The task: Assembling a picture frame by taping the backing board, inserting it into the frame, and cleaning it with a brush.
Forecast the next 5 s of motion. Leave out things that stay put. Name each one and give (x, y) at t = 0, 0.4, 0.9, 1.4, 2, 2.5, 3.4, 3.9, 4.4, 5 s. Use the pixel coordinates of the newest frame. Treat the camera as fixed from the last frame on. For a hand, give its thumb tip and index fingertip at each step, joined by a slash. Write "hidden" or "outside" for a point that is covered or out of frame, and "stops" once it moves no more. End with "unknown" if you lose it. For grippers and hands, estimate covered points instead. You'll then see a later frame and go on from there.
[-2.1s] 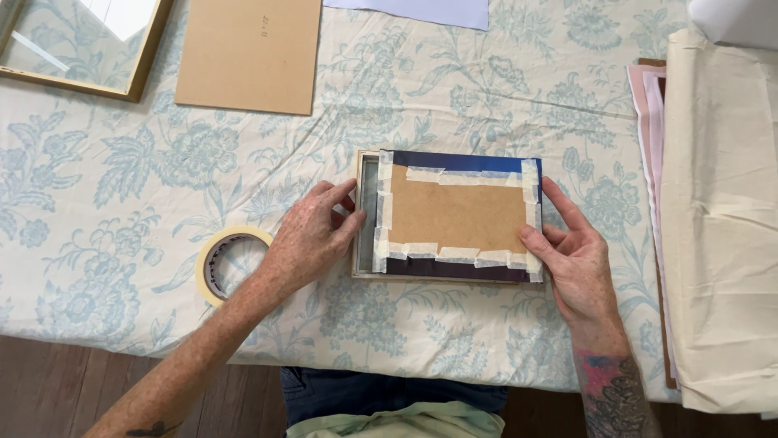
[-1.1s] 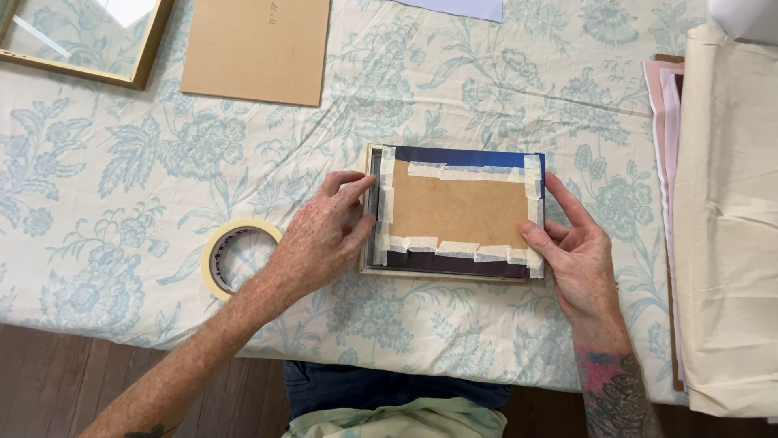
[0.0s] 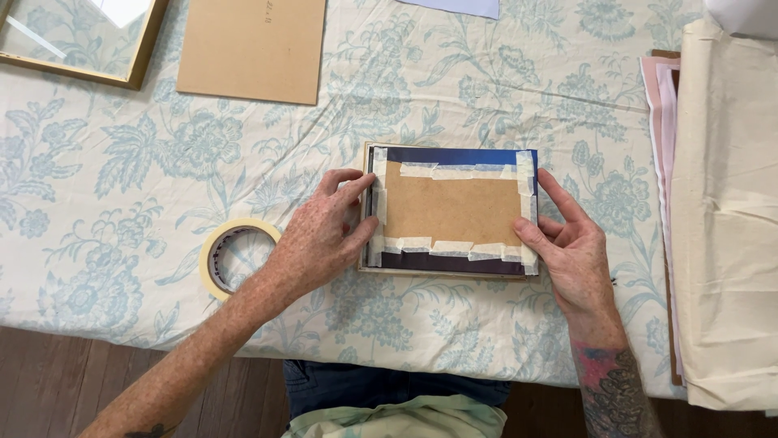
left hand: (376, 223)/(371, 178) (377, 224)/(372, 179) (375, 226)/(371, 179) (374, 227)/(372, 179) (378, 227)/(373, 176) (383, 230)/(378, 181) (382, 237)/(381, 196) (381, 237)/(382, 196) (380, 238)/(381, 195) (371, 237)/(378, 187)
right hand: (516, 222)/(540, 173) (516, 222)/(540, 173) (513, 222)/(537, 173) (515, 222)/(535, 179) (528, 222)/(535, 191) (538, 224)/(520, 208) (521, 238)/(516, 217) (519, 242)/(515, 220) (517, 247)/(513, 219) (518, 205)/(515, 181)

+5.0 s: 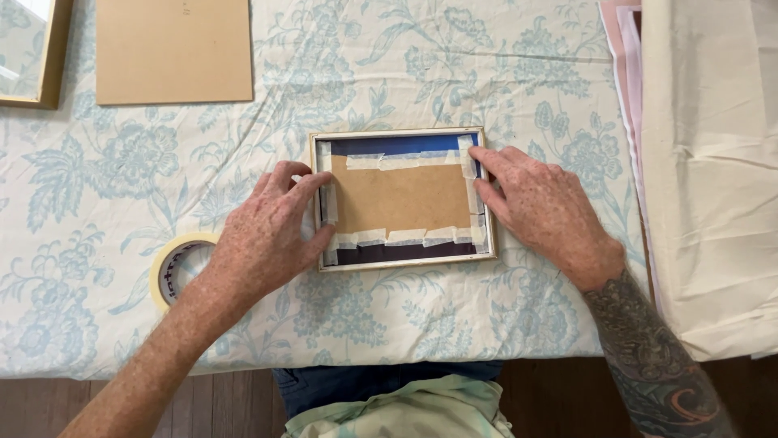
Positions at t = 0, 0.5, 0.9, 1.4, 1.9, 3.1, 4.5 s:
gold picture frame: (402, 198) (402, 198) (402, 198) (399, 203) (405, 196) (421, 227) (188, 276)
taped backing board with dark blue picture: (402, 198) (400, 202) (401, 199) (398, 204) (403, 193) (420, 228) (182, 278)
left hand: (326, 236)/(327, 182) (334, 249)/(327, 171) (339, 247)/(316, 170) (343, 295)/(306, 214) (294, 232)/(315, 202) (282, 218)/(318, 183) (35, 348)/(111, 295)
right hand: (476, 182)/(471, 157) (471, 248)/(474, 153) (480, 227)/(486, 150) (507, 256)/(498, 203) (500, 230)/(491, 196) (558, 191)/(522, 174) outside

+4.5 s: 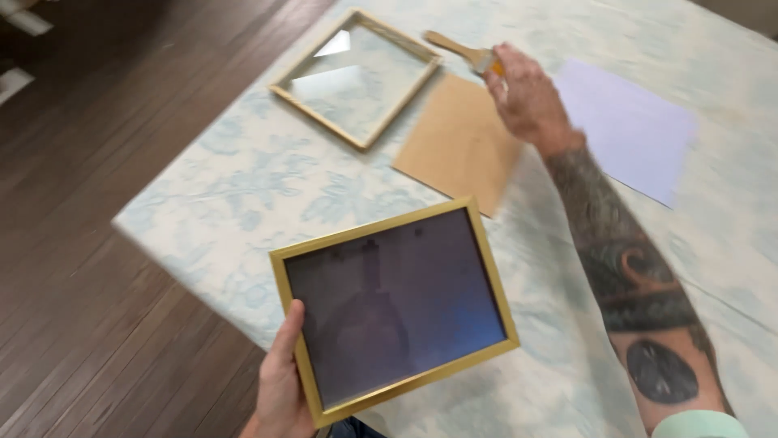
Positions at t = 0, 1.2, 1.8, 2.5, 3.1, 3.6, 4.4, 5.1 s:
gold picture frame: (394, 309) (296, 302) (320, 324) (390, 332) (421, 339) (467, 362) (486, 379) (489, 397)
taped backing board with dark blue picture: (394, 309) (295, 302) (319, 324) (390, 332) (421, 339) (467, 362) (486, 379) (489, 397)
wooden brush with orange bristles: (472, 56) (413, 246) outside (629, 289) (661, 239) (596, 222) stops
left hand: (294, 305)/(335, 290) (229, 337)/(289, 309) (241, 357)/(294, 312) (314, 359)/(350, 318) (340, 350)/(383, 327) (352, 352)/(403, 342) (354, 333)/(414, 330) (364, 330)/(394, 330)
right hand: (492, 76)/(493, 53) (410, 250)/(406, 216) (408, 417)/(386, 394) (488, 410)/(479, 385) (602, 258)/(592, 233) (602, 239)/(586, 208) (606, 359)/(574, 336) (620, 406)/(592, 369)

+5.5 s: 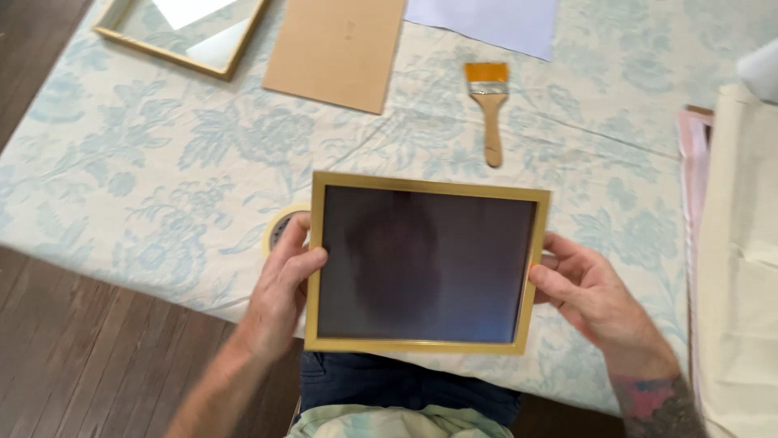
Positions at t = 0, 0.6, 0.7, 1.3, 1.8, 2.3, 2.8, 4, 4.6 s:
gold picture frame: (425, 264) (484, 254) (477, 257) (464, 254) stops
taped backing board with dark blue picture: (425, 264) (484, 254) (477, 258) (464, 254) stops
roll of masking tape: (289, 235) (289, 235) (289, 235) (289, 235) (337, 275) (440, 340) (511, 333) (589, 286) (550, 228)
left hand: (319, 252)/(338, 233) (397, 261)/(406, 265) (394, 263)/(401, 269) (349, 275)/(387, 249) (345, 301)/(323, 237) (416, 360)/(410, 324) (496, 324)/(492, 328) (446, 244)/(438, 252) (415, 195)/(404, 198)
right hand: (534, 270)/(512, 236) (572, 293)/(546, 280) (566, 295)/(540, 281) (565, 294)/(535, 280) (375, 324)/(387, 265) (433, 385)/(435, 341) (500, 347)/(505, 280) (557, 288)/(546, 287) (504, 227)/(535, 248)

